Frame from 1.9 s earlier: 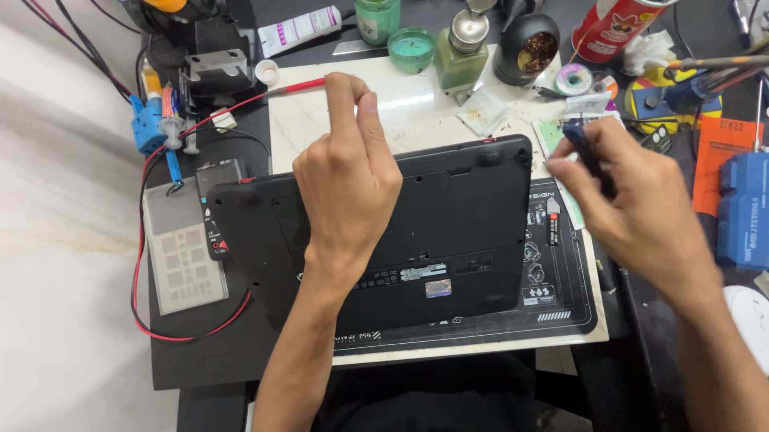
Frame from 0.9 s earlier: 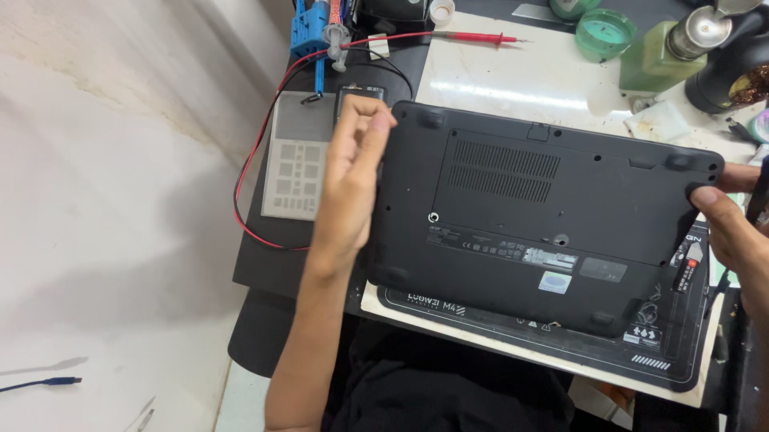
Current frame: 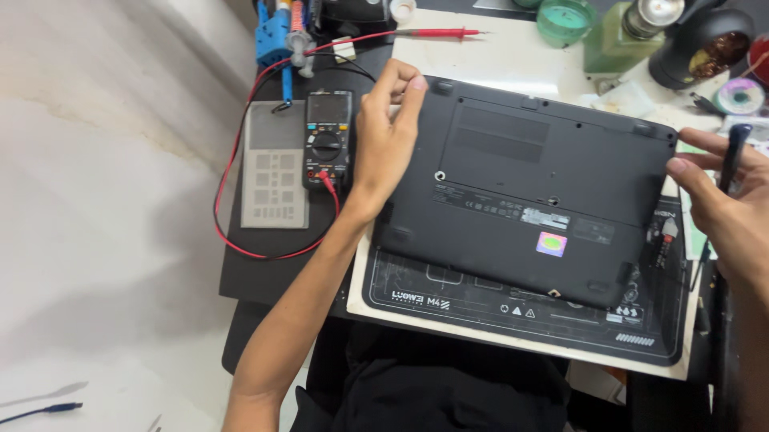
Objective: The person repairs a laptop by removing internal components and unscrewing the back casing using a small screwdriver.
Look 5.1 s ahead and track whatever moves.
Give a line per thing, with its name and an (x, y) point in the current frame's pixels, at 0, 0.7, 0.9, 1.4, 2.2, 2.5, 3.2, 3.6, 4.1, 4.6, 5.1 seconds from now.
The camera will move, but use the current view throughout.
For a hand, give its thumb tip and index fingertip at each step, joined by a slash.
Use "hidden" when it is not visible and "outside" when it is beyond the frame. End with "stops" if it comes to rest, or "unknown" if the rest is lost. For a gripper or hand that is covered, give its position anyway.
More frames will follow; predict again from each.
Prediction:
black laptop: (525, 190) (508, 191) stops
small black screwdriver with blue cap: (726, 180) outside outside outside outside outside (763, 184) (642, 166) (473, 135) (473, 142) (462, 135)
left hand: (419, 76)/(419, 89) (487, 111)/(483, 109) (562, 156)/(555, 148) (573, 176)/(572, 166) (563, 165)/(565, 157) (561, 169)/(564, 160) (568, 188)/(563, 166) (505, 120)/(498, 86) (463, 118)/(474, 95) (467, 164)/(482, 132) (474, 180)/(480, 131)
right hand: (671, 163)/(683, 135) outside outside outside outside outside outside (664, 174)/outside (489, 145)/(522, 100) (485, 162)/(512, 116) (457, 165)/(491, 116)

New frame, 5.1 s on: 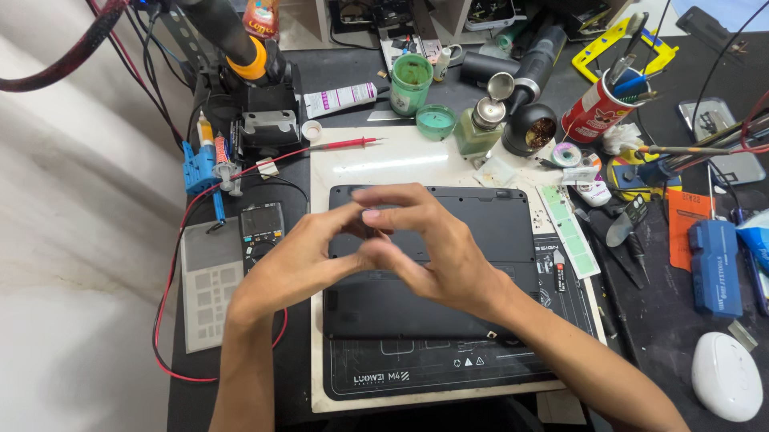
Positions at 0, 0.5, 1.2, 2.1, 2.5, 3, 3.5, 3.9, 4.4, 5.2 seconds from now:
small black screwdriver with blue cap: (370, 228) (368, 221) (375, 224) (372, 234) (374, 245) (658, 208) (682, 250) (688, 242) (696, 227) outside
left hand: (387, 260)/(385, 222) (369, 238)/(379, 220) (372, 243)/(385, 226) (355, 266)/(361, 219) (336, 195)/(355, 193) (478, 189)/(478, 183) (565, 222)/(571, 213) (565, 225)/(574, 221) (598, 229)/(593, 218) (597, 205)/(597, 207)
right hand: (371, 251)/(384, 214) (375, 227)/(375, 194) (386, 230)/(391, 205) (380, 248)/(382, 226) (384, 249)/(381, 227) (650, 232)/(675, 192) (693, 256)/(692, 234) (693, 248)/(692, 223) (707, 233)/(716, 212) outside

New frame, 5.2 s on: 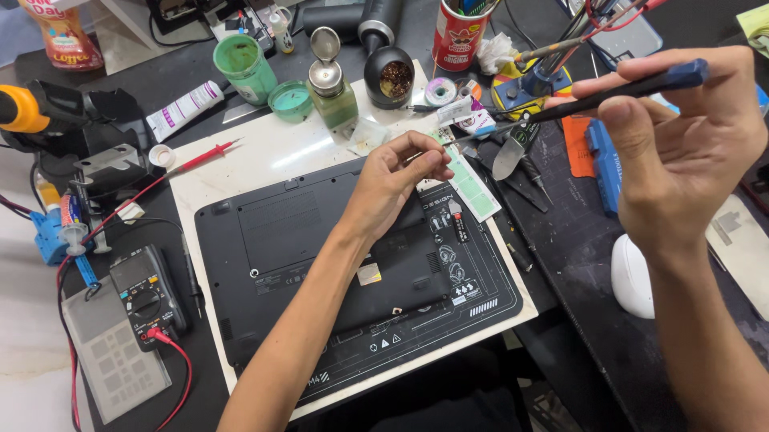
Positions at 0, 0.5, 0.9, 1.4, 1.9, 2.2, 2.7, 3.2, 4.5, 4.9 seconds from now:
small black screwdriver with blue cap: (577, 107) (566, 111) (551, 117) (418, 265) (396, 305) (391, 306) (396, 320) (401, 310) (395, 315) (399, 301)
left hand: (434, 156)/(440, 156) (429, 158)/(433, 157) (430, 158)/(437, 155) (266, 199)/(305, 196) (200, 256)/(233, 253) (198, 260)/(231, 256) (193, 263)/(232, 259) (195, 264)/(234, 259) (204, 263)/(236, 258) (205, 264)/(238, 259)
right hand: (611, 91)/(641, 74) (599, 97)/(624, 85) (578, 113)/(584, 94) (426, 263)/(422, 233) (419, 312)/(419, 278) (412, 312)/(407, 279) (404, 324)/(418, 292) (429, 312)/(435, 282) (414, 336)/(430, 285) (426, 310)/(433, 279)

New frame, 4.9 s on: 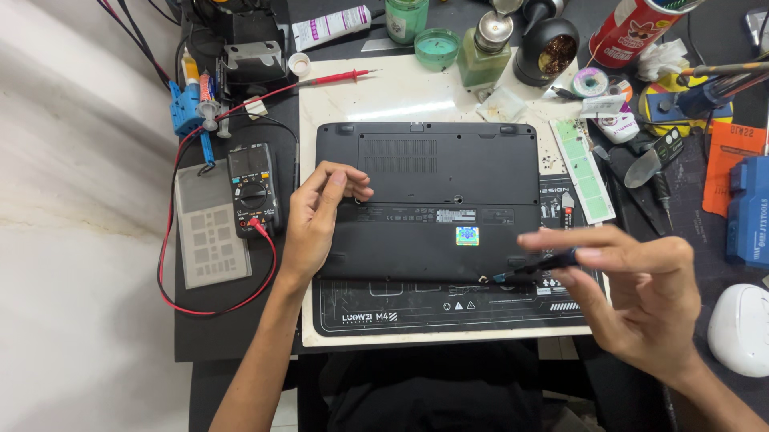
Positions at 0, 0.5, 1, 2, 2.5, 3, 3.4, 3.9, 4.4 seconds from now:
small black screwdriver with blue cap: (538, 265) (537, 254) (697, 145) (705, 134) (581, 208) (577, 210) (569, 219) (554, 235) (590, 170)
left hand: (339, 174)/(364, 180) (345, 176)/(366, 182) (369, 186)/(377, 184) (448, 208)/(447, 202) (465, 246)/(456, 217) (457, 236)/(455, 224) (455, 236)/(452, 225) (453, 235)/(451, 226) (461, 239)/(456, 209)
right hand: (563, 283)/(595, 252) (537, 272)/(591, 219) (710, 139)/(760, 117) (725, 130)/outside (601, 218)/(625, 190) (600, 220)/(622, 193) (584, 229)/(609, 202) (562, 252)/(581, 226) (601, 179)/(698, 120)

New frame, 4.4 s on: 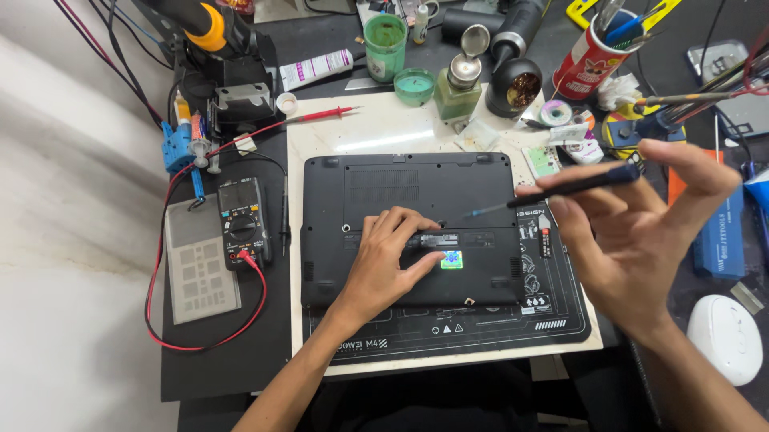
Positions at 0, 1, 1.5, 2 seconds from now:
small black screwdriver with blue cap: (547, 193) (465, 116) (458, 114) (446, 112)
right hand: (557, 200)/(628, 149) (460, 120)/(505, 80) (453, 96)/(487, 64) (454, 102)/(475, 73)

